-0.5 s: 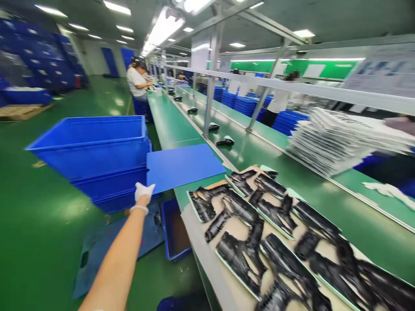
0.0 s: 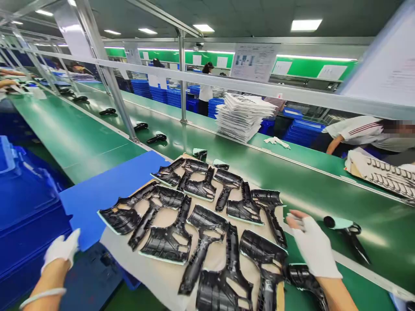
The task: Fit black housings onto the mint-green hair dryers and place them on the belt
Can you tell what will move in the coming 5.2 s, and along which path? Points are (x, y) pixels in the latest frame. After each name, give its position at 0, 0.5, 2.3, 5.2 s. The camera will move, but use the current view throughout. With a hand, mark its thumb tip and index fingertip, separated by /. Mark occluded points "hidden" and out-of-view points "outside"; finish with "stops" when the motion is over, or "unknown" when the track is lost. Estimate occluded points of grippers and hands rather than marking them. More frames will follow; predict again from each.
mint-green and black housing half: (268, 204) (268, 203) (265, 228) (315, 246)
black housing half with mint edge: (206, 226) (202, 230) (237, 220) (278, 220)
right hand: (289, 218)/(290, 214) (271, 222)/(273, 205) (281, 245)/(279, 224) (285, 296)/(279, 292)

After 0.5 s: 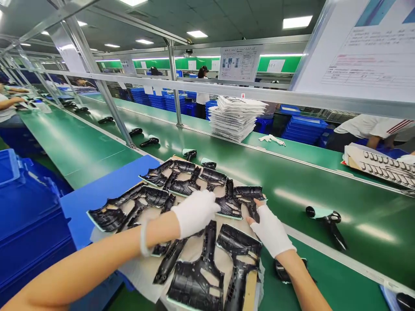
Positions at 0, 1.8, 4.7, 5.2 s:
mint-green and black housing half: (250, 197) (231, 217) (265, 231) (262, 242)
black housing half with mint edge: (188, 226) (216, 214) (255, 214) (256, 226)
left hand: (216, 212)/(213, 212) (215, 190)/(234, 191) (246, 214)/(252, 203) (267, 271)/(249, 203)
right hand: (252, 215)/(256, 200) (247, 232)/(242, 212) (247, 279)/(247, 277) unknown

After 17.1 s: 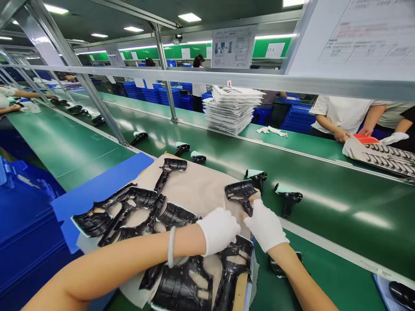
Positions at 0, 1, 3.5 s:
mint-green and black housing half: (241, 193) (240, 230) (244, 232)
black housing half with mint edge: (235, 252) (205, 211) (243, 214)
left hand: (231, 238)/(231, 236) (199, 212)/(208, 202) (222, 221)/(224, 205)
right hand: (245, 211)/(250, 201) (252, 244)/(261, 231) (221, 274)/(214, 258)

